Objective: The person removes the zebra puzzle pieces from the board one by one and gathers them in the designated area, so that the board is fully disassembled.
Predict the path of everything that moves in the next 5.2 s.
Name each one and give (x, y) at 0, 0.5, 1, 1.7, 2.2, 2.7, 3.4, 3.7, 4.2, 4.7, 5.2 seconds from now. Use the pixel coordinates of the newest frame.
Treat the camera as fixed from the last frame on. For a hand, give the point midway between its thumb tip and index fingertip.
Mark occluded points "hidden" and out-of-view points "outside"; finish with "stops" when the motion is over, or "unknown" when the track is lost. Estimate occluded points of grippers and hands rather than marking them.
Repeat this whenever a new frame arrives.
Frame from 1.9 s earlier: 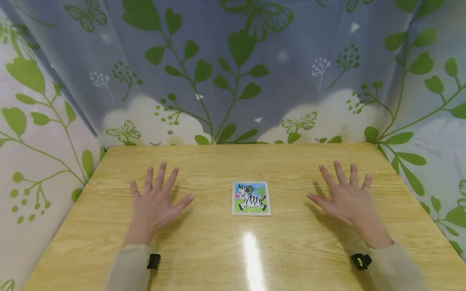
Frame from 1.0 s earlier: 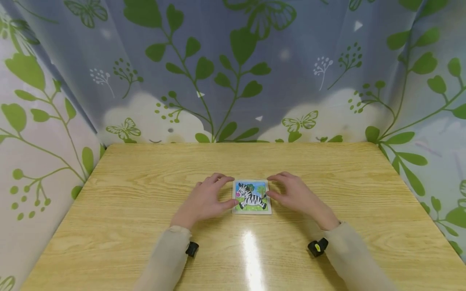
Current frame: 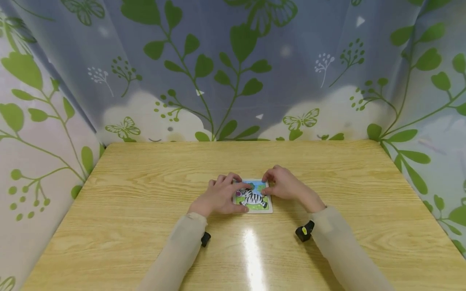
blue and green puzzle corner piece: (262, 186) (262, 185) (262, 186) (263, 185) (269, 179) (295, 176) (315, 176) stops
left hand: (250, 195) (251, 194) (250, 194) (250, 194) (251, 195) (251, 196) (250, 195) (250, 195) (250, 195) (243, 187) (243, 187)
right hand: (261, 186) (261, 185) (262, 184) (264, 181) (272, 174) (296, 172) (314, 173) (315, 172) (316, 171) (290, 175) (269, 180)

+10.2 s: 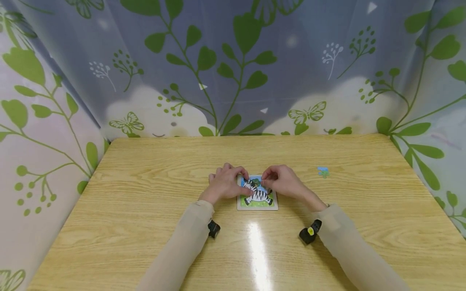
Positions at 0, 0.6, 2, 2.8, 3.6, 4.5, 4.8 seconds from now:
puzzle piece with tree and sky: (256, 182) (257, 178) (307, 172) stops
right hand: (261, 180) (263, 175) (309, 169) (304, 166) (265, 177) (250, 184) (250, 185)

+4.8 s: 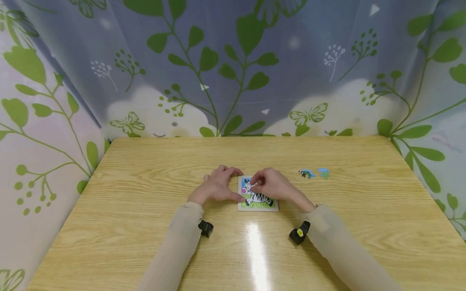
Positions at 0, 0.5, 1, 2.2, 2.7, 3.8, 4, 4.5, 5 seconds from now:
blue puzzle piece with zebra head: (246, 184) (247, 182) (247, 183) (249, 181) (270, 176) (289, 173) stops
left hand: (243, 185) (243, 185) (243, 185) (244, 185) (244, 185) (244, 185) (244, 185) (244, 184) (254, 194)
right hand: (251, 186) (251, 185) (250, 184) (252, 178) (270, 171) (290, 168) (291, 164) (278, 177) (269, 189)

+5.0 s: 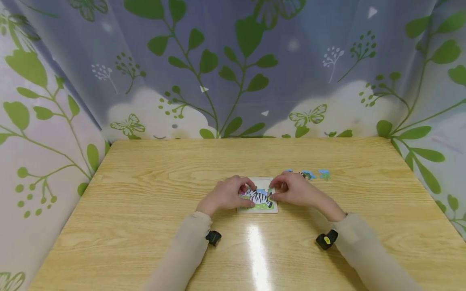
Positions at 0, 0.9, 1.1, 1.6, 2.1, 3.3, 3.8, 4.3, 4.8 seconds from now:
puzzle piece with zebra tail: (267, 193) (267, 194) (267, 193) (267, 193) (268, 192) (320, 190) (328, 188) stops
right hand: (269, 191) (269, 192) (269, 191) (269, 191) (268, 188) (320, 184) (326, 183) (324, 183) (297, 184)

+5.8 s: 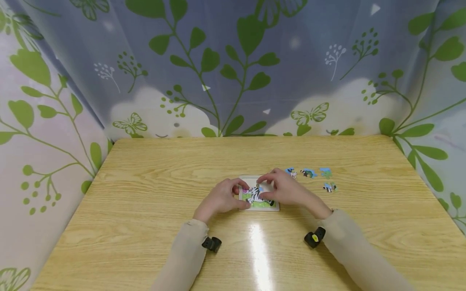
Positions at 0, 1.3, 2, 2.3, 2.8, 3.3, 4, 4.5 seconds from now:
puzzle piece with zebra stripes: (256, 192) (256, 192) (257, 191) (259, 190) (280, 186) (307, 189) (311, 189) hidden
left hand: (249, 195) (249, 196) (249, 195) (249, 196) (249, 196) (249, 196) (249, 196) (244, 187)
right hand: (258, 187) (257, 190) (258, 187) (260, 184) (280, 181) (305, 183) (310, 184) (296, 182)

